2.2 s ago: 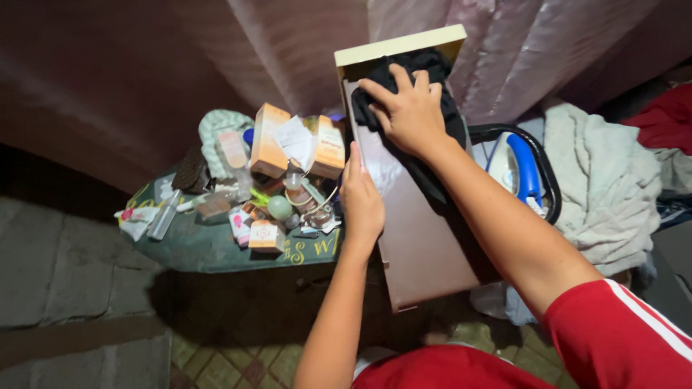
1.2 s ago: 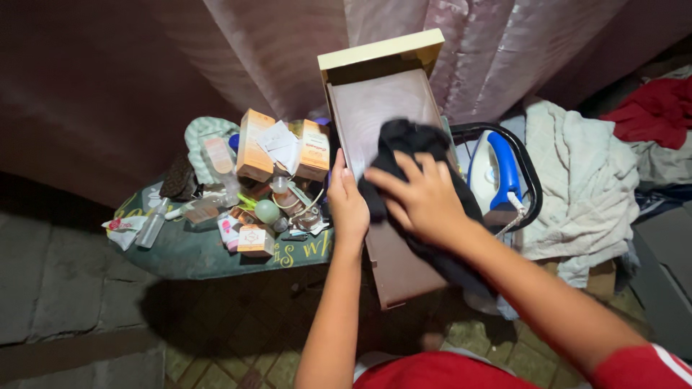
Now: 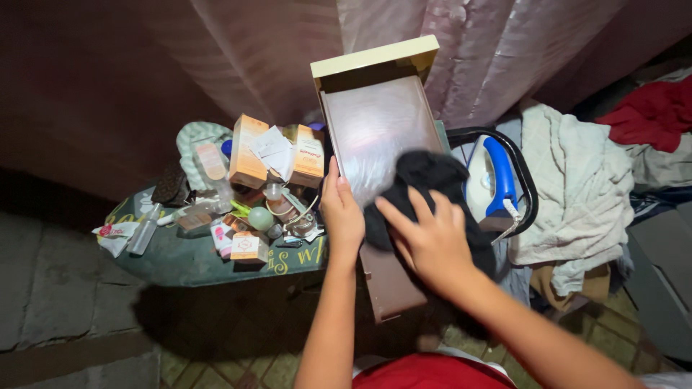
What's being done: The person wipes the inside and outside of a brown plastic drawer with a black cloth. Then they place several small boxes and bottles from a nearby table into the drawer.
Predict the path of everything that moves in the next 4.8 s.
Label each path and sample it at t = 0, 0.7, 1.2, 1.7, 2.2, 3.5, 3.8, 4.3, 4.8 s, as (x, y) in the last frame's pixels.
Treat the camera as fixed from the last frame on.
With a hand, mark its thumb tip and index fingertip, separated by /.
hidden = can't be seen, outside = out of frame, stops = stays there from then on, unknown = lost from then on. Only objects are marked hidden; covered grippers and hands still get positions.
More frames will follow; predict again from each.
black cloth: (430, 207) (407, 127) (409, 190) (431, 239) (401, 129) (447, 239) (419, 197) (378, 119) (409, 194)
right hand: (394, 233)/(381, 203) (374, 112)/(365, 85) (370, 198)/(357, 171) (406, 280)/(389, 252) (365, 126)/(358, 100) (416, 279)/(401, 245) (380, 217)/(364, 183) (342, 109)/(335, 75) (370, 208)/(360, 173)

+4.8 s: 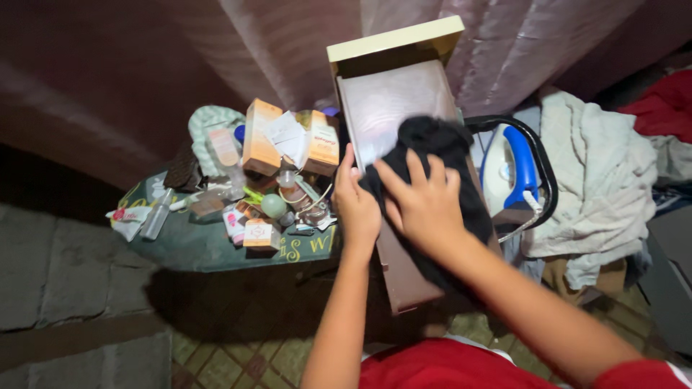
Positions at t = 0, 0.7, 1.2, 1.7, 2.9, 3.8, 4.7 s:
brown plastic drawer with cream front: (412, 170) (412, 174) (412, 176) (411, 177) (408, 174) (419, 139) (407, 160)
black cloth: (430, 186) (463, 171) (415, 104) (410, 125) (491, 234) (515, 223) (451, 198)
left hand: (355, 176)/(349, 145) (370, 173)/(350, 146) (367, 173)/(348, 145) (358, 168)/(348, 149) (377, 232)/(375, 210) (367, 220)/(375, 204) (351, 233)/(367, 237)
right hand: (388, 200)/(379, 164) (430, 157)/(427, 125) (386, 80)/(388, 50) (357, 125)/(347, 103) (486, 191)/(489, 173) (508, 206)/(527, 171) (401, 215)/(396, 187)

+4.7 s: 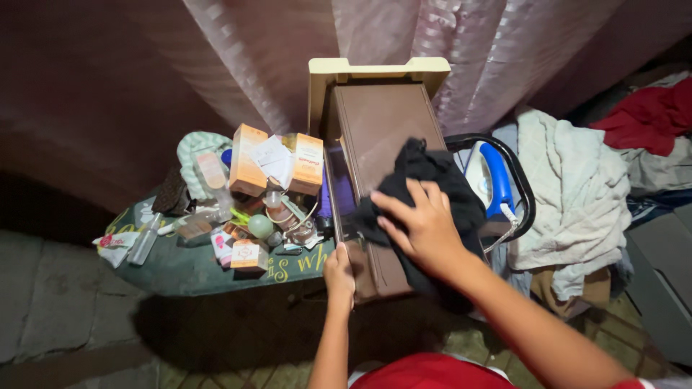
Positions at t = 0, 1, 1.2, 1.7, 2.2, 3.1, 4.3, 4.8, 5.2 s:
black cloth: (427, 205) (415, 212) (432, 245) (415, 149) (412, 225) (421, 205) (380, 132) (390, 134) (420, 167)
left hand: (339, 245)/(355, 249) (336, 243)/(349, 249) (336, 241)/(347, 243) stops
right hand: (382, 223)/(375, 196) (381, 245)/(365, 217) (410, 292)/(402, 244) (402, 137)/(387, 103) (381, 237)/(360, 216) (393, 199)/(403, 155) (358, 114)/(354, 90) (371, 113)/(369, 89) (408, 153)/(404, 128)

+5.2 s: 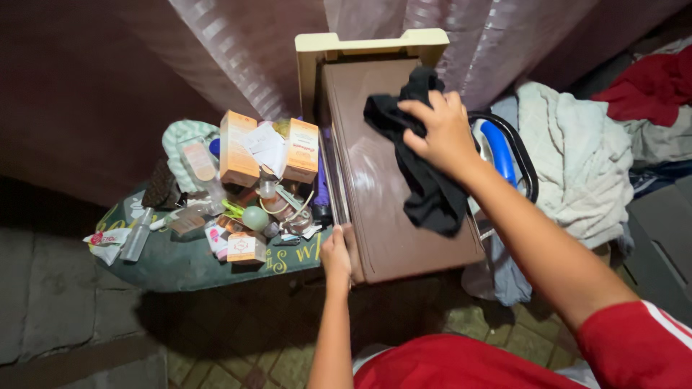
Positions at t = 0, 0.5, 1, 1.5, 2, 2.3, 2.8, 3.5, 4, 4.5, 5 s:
brown plastic drawer with cream front: (390, 158) (378, 151) (383, 150) (379, 152) (383, 153) (384, 153) (382, 142) (402, 134) (419, 131) (407, 135) (419, 129)
black cloth: (422, 149) (435, 231) (530, 182) (418, 248) (436, 228) (419, 235) (486, 225) (524, 194) (395, 186) (496, 159) (387, 234)
left hand: (336, 227)/(348, 227) (335, 226)/(348, 226) (335, 225)/(350, 224) (332, 225)/(344, 227) (335, 226)/(347, 226) (335, 225)/(348, 225) (334, 218)/(351, 220) (337, 191)/(353, 193) (358, 184)/(371, 187) (354, 184)/(371, 188) (363, 198)/(376, 198)
right hand: (408, 135)/(403, 108) (438, 265)/(428, 233) (550, 159)/(558, 121) (419, 293)/(411, 258) (434, 250)/(424, 215) (423, 269)/(416, 234) (494, 245)/(497, 211) (562, 174)/(583, 138) (394, 228)/(375, 219) (466, 192)/(474, 170) (401, 271)/(381, 281)

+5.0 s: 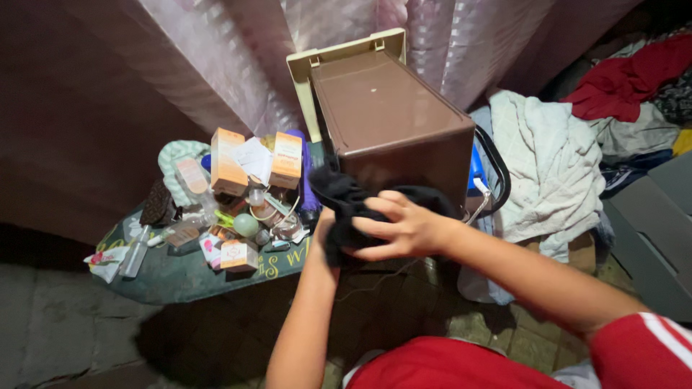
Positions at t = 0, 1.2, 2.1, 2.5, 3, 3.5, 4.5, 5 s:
brown plastic drawer with cream front: (387, 128) (374, 124) (373, 139) (377, 141) (359, 147) (356, 147) (345, 147) (354, 144)
black cloth: (357, 211) (484, 117) (471, 197) (462, 191) (444, 196) (364, 170) (330, 166) (363, 126)
left hand: (344, 194)/(356, 193) (339, 183)/(357, 182) (346, 206)/(360, 191) (300, 224)/(314, 220) (319, 187)/(317, 171) (321, 194)/(316, 178) (317, 193)/(314, 177) (317, 185)/(313, 173)
right hand: (373, 243)/(355, 252) (476, 137)/(489, 103) (451, 146)/(438, 153) (441, 160)/(438, 169) (422, 176)/(430, 147) (361, 170)/(349, 120) (321, 155)/(303, 125) (356, 108)/(340, 79)

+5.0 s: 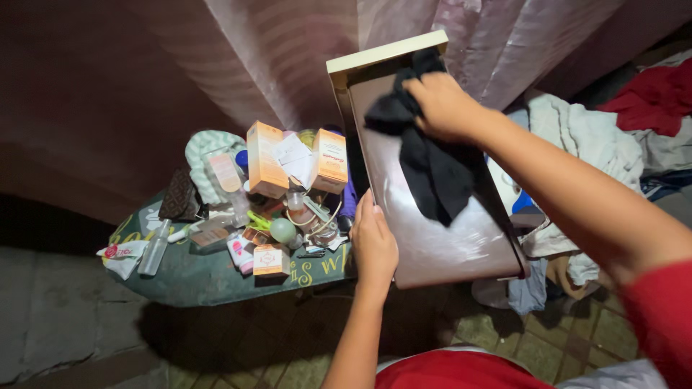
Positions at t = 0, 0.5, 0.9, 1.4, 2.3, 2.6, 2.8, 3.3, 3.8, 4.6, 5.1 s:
black cloth: (424, 140) (409, 147) (432, 219) (443, 212) (416, 213) (412, 253) (449, 249) (398, 271) (433, 227) (396, 193) (438, 181)
left hand: (375, 207)/(369, 190) (375, 209)/(368, 191) (368, 210)/(368, 192) (371, 208)/(367, 192) (366, 209)/(367, 196) (371, 207)/(363, 184) (376, 209)/(365, 180) (371, 207)/(359, 175) (373, 201)/(366, 179) (379, 215)/(369, 196) (383, 211)/(371, 189)
right hand: (418, 119)/(405, 85) (395, 132)/(375, 101) (424, 216)/(394, 174) (433, 216)/(423, 169) (402, 209)/(392, 163) (411, 289)/(383, 242) (447, 270)/(435, 218) (414, 315)/(374, 271) (430, 245)/(413, 196) (385, 178)/(360, 149) (426, 162)/(422, 123)

